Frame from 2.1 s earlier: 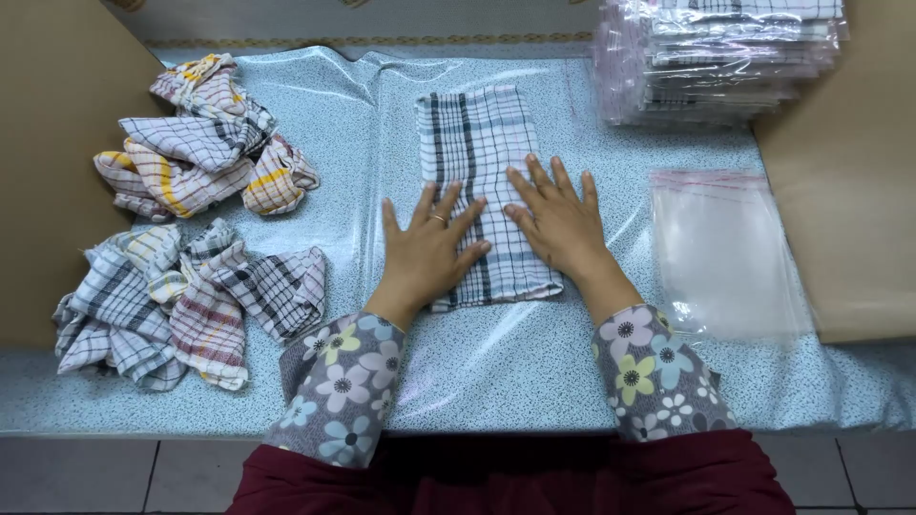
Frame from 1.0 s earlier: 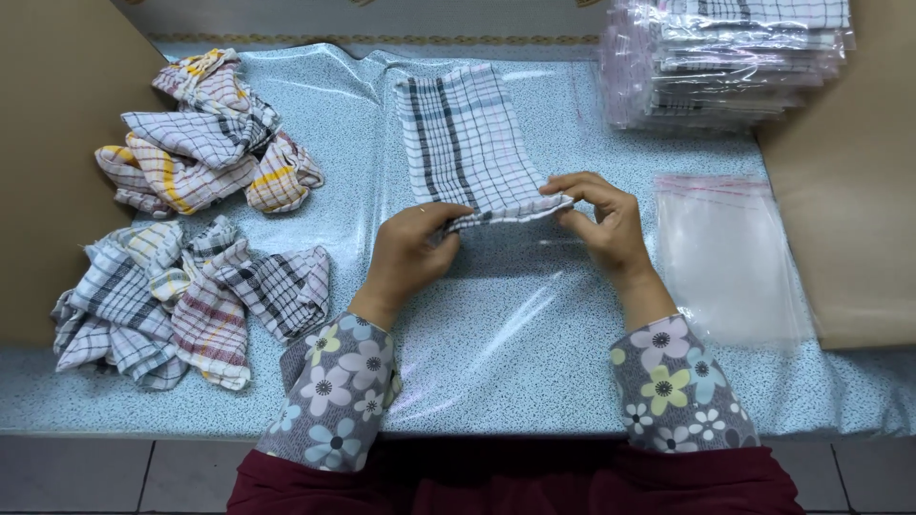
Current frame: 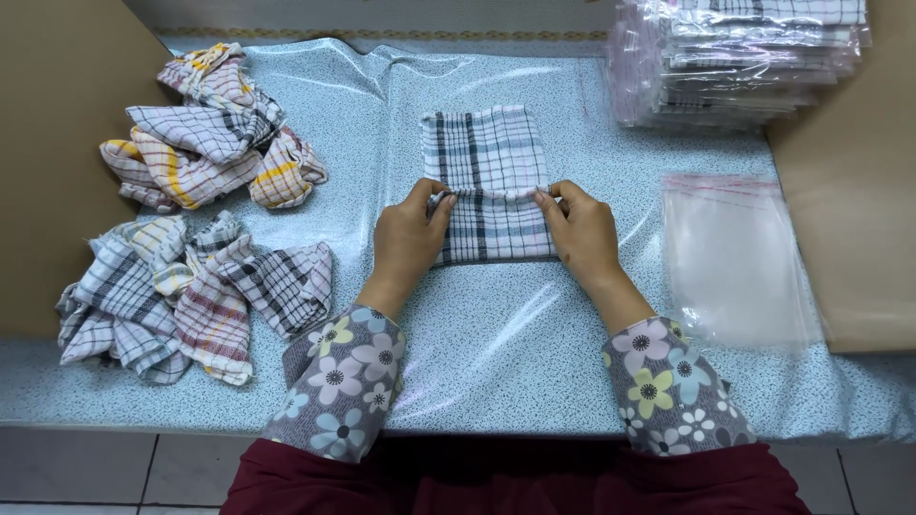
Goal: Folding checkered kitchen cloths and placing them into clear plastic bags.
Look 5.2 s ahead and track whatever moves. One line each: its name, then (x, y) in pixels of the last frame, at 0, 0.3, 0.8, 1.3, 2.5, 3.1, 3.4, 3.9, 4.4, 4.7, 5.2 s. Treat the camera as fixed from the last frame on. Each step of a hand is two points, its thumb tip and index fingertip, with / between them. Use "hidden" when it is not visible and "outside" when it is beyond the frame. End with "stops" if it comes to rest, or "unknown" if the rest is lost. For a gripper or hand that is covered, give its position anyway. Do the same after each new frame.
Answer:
white cloth with black and blue checks: (490, 186) (488, 187) (487, 177) (498, 199) (515, 242) (499, 210) (502, 212) (504, 213) (501, 208) (497, 208) (506, 219)
left hand: (447, 201)/(445, 198) (448, 205)/(444, 193) (482, 229)/(492, 213) (442, 214)/(445, 200) (487, 227)/(488, 213) (447, 243)/(452, 219) (454, 241)/(451, 234) (460, 229)/(463, 216) (457, 226)/(462, 201) (475, 225)/(479, 212) (490, 236)/(479, 202)
right hand: (542, 197)/(541, 203) (543, 203)/(546, 183) (486, 232)/(481, 187) (490, 229)/(501, 231) (574, 202)/(581, 170) (518, 251)/(519, 218) (525, 257)/(528, 231) (537, 240)/(541, 214) (543, 224)/(537, 182) (510, 217)/(499, 180) (553, 204)/(567, 181)

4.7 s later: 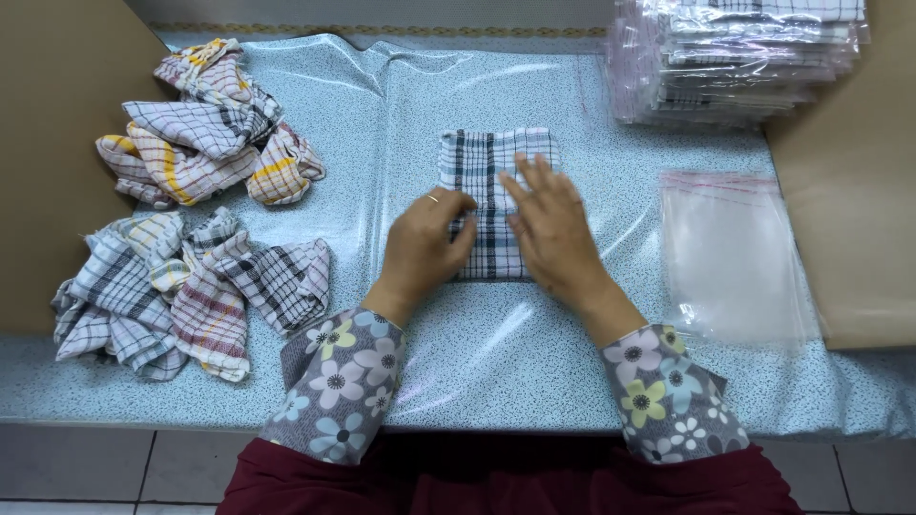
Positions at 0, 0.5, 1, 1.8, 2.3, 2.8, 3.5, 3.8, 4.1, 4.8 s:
white cloth with black and blue checks: (495, 205) (504, 216) (492, 224) (479, 240) (479, 240) (476, 240) (488, 211) (499, 204) (492, 201) (487, 228)
left hand: (473, 222)/(477, 209) (488, 233)/(478, 199) (518, 262)/(508, 217) (419, 227)/(454, 206) (433, 222)/(431, 215) (423, 222)/(432, 208) (492, 241)/(486, 180) (449, 245)/(467, 218) (441, 217)/(454, 211) (489, 243)/(490, 203)
right hand: (508, 213)/(498, 176) (552, 201)/(565, 178) (534, 215)/(542, 209) (537, 256)/(511, 255) (538, 261)/(505, 258) (528, 249)/(500, 235) (495, 213)/(519, 170) (520, 255)/(508, 217) (545, 217)/(528, 204) (477, 238)/(488, 196)

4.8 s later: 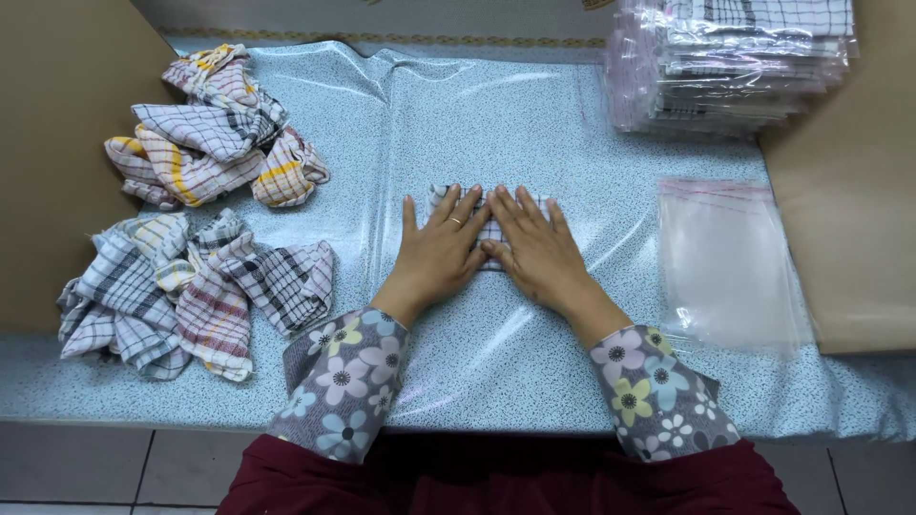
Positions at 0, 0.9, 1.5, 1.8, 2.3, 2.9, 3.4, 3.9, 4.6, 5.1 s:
white cloth with black and blue checks: (490, 230) (533, 275) (533, 275) (533, 275) (535, 265) (571, 230) (584, 216) (512, 265) (530, 263) (527, 255)
clear plastic bag: (730, 263) (730, 263) (505, 145) (488, 141) (448, 136) (445, 172) (439, 162) (444, 182) (442, 181) (450, 181)
left hand: (491, 246)/(492, 207) (512, 251)/(515, 216) (465, 222)/(454, 164) (458, 221)/(432, 155) (411, 194)/(367, 131) (423, 208)/(423, 195) (454, 209)/(451, 208) (466, 225)/(469, 219) (472, 222)/(477, 207) (475, 222)/(479, 208)
right hand: (480, 241)/(490, 200) (646, 206)/(640, 175) (491, 247)/(488, 253) (502, 238)/(498, 242) (480, 280)/(477, 271) (524, 229)/(532, 194) (583, 187)/(581, 178) (474, 280)/(467, 272) (478, 251)/(483, 221) (473, 261)/(475, 246)

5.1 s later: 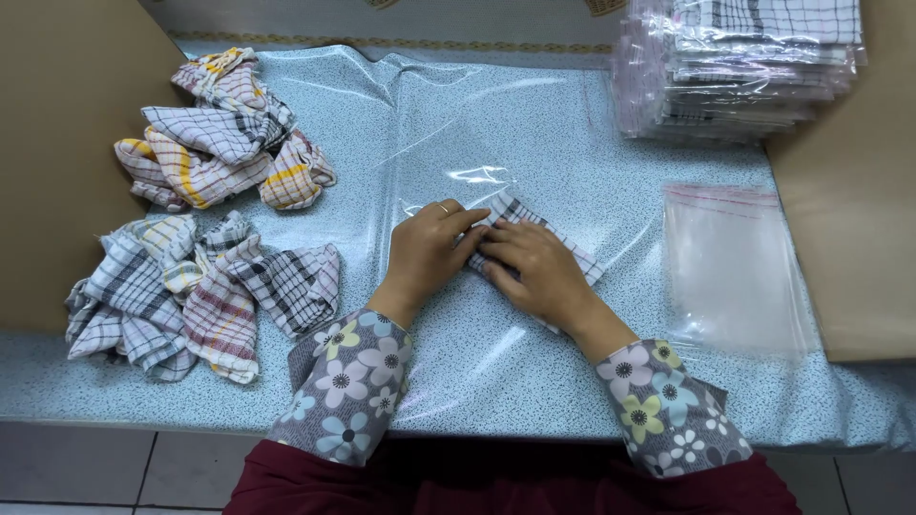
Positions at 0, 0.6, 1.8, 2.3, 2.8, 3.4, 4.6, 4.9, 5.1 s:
white cloth with black and blue checks: (532, 260) (502, 252) (480, 226) (465, 216) (466, 218) (465, 209) (494, 228) stops
clear plastic bag: (455, 186) (454, 198) (458, 204) (458, 210) (463, 216) (465, 209) (494, 228) stops
left hand: (480, 227)/(484, 213) (427, 195)/(428, 182) (469, 218)/(467, 196) (481, 216)/(474, 196) (443, 197)/(445, 180) (415, 195)/(410, 186) (490, 234)/(477, 196) stops
right hand: (478, 265)/(480, 251) (483, 254)/(474, 229) (505, 252)/(494, 243) (480, 252)/(473, 226) (476, 271)/(459, 244) (482, 248)/(465, 227) (518, 226)/(516, 172) (468, 266)/(481, 214) (481, 260)/(485, 217)

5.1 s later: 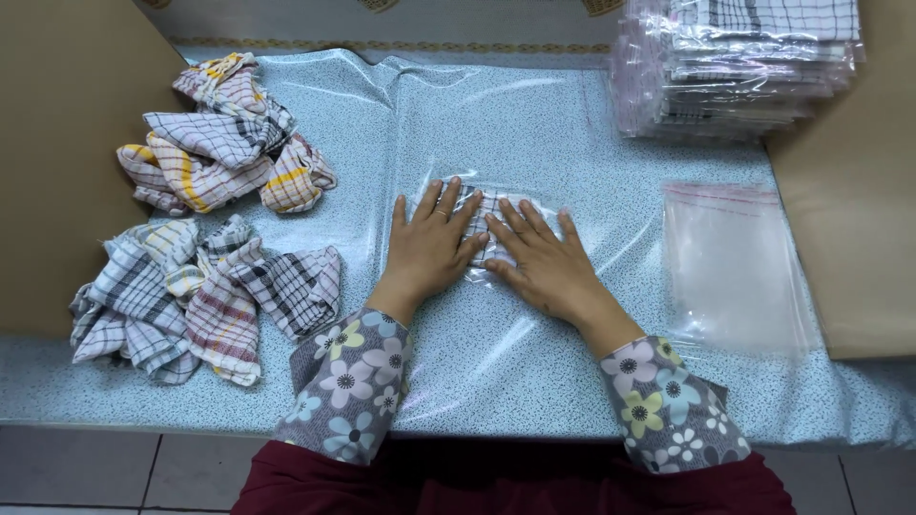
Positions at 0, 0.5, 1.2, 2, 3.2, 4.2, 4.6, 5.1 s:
white cloth with black and blue checks: (492, 233) (516, 250) (539, 245) (497, 242) (505, 242) (508, 232) (512, 177) (516, 129)
clear plastic bag: (492, 233) (519, 244) (542, 240) (503, 238) (508, 233) (503, 232) (512, 181) (513, 129)
left hand: (489, 232)/(481, 196) (500, 244)/(500, 201) (484, 233)/(469, 198) (441, 196)/(439, 195) (512, 256)/(497, 205) (445, 219)/(454, 212) (459, 228)/(466, 202) (431, 211)/(437, 194)
right hand: (482, 261)/(486, 218) (488, 234)/(485, 187) (488, 234)/(517, 193) (584, 193)/(587, 162) (497, 242)/(506, 201) (524, 227)/(534, 215) (538, 220)/(542, 199) (529, 189)/(537, 163)

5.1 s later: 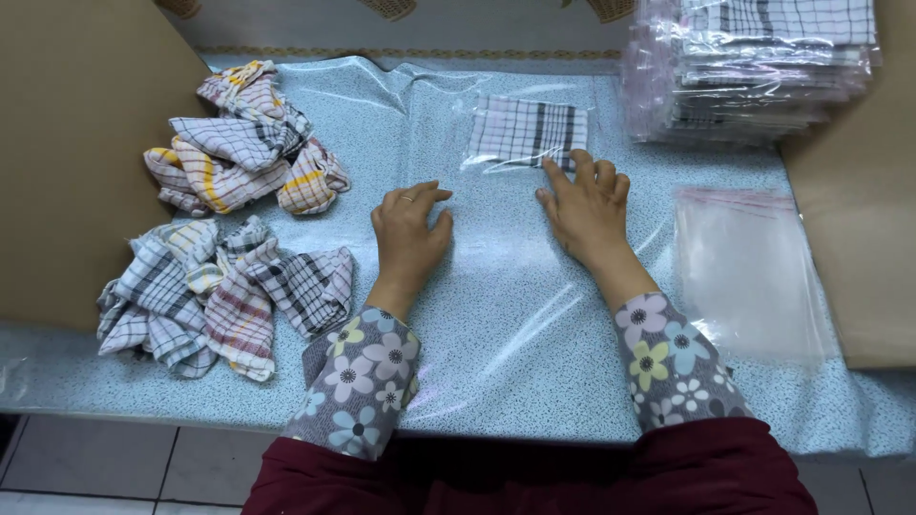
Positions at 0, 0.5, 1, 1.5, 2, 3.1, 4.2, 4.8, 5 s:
white cloth with black and blue checks: (528, 133) (533, 102) stops
clear plastic bag: (525, 133) (533, 101) stops
white cloth with yellow and maroon checks: (312, 179) (312, 179) (310, 183) (498, 192) (499, 211) (545, 273) (510, 266) (508, 246) (505, 244)
left hand: (443, 213)/(449, 197) (346, 188)/(318, 164) (338, 187)/(331, 190) (499, 212)/(497, 213) (487, 211)/(481, 197) (477, 228)/(491, 219) (431, 211)/(440, 179) (456, 207)/(442, 180) (396, 193)/(391, 172)
right hand: (540, 192)/(549, 167) (552, 173)/(559, 158) (553, 170)/(555, 168) (484, 219)/(486, 193) (489, 225)/(485, 226) (547, 276)/(534, 221) (565, 193)/(538, 193) (547, 207)/(553, 181) (622, 179)/(614, 174)

